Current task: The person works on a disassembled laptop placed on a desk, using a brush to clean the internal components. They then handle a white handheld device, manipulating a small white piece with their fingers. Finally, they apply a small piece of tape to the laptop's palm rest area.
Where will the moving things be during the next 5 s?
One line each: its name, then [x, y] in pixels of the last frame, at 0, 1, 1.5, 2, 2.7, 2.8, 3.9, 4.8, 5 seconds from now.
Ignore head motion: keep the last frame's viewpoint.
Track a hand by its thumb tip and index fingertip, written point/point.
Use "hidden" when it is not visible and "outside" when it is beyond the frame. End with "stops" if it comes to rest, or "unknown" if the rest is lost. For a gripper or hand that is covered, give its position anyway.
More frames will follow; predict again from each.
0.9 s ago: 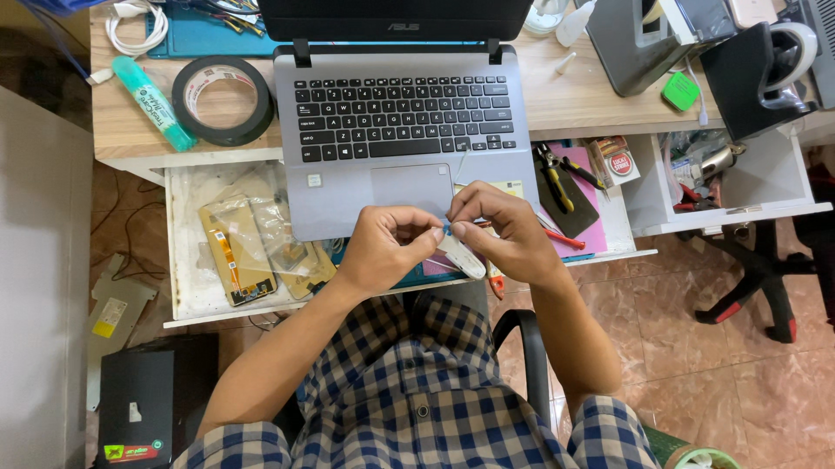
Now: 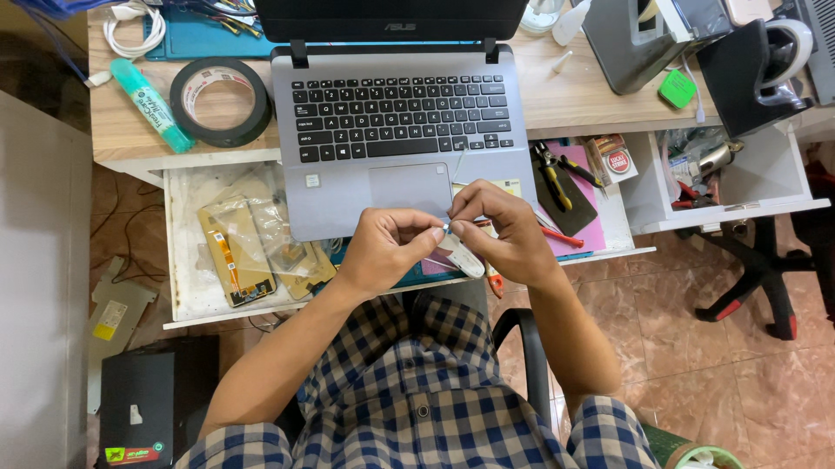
small blue tape piece: [446, 227] [446, 224] [449, 230] [544, 190] [522, 179] [518, 176] hidden [469, 166] [470, 168]
thin white strip: [442, 231] [445, 233] [445, 240] [469, 184] [492, 167] [492, 167] hidden hidden hidden
left hand: [439, 232]/[449, 226] [440, 227]/[445, 221] [442, 235]/[445, 229] [444, 204]/[450, 192] [500, 224]/[476, 179] [504, 221]/[480, 174] [496, 235]/[478, 190] stops
right hand: [455, 224]/[452, 227] [456, 230]/[453, 223] [451, 233]/[453, 232] [543, 196]/[544, 200] [526, 183]/[527, 181] [522, 180]/[523, 179] [498, 163]/[498, 178] [479, 159]/[485, 169] [481, 162]/[485, 169]

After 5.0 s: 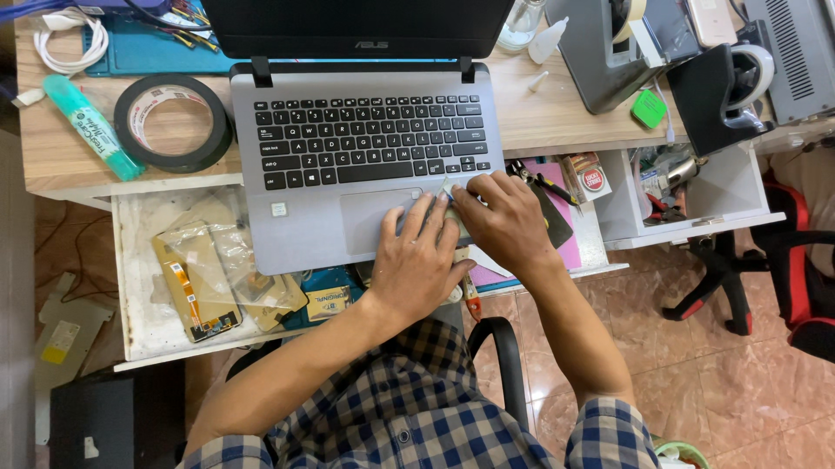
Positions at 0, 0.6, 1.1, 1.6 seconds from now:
left hand: [472, 262]/[451, 220] [468, 262]/[446, 234] [451, 262]/[425, 238] [449, 264]/[418, 241]
right hand: [456, 190]/[460, 197] [457, 232]/[455, 195] [432, 251]/[450, 186] [428, 267]/[447, 189]

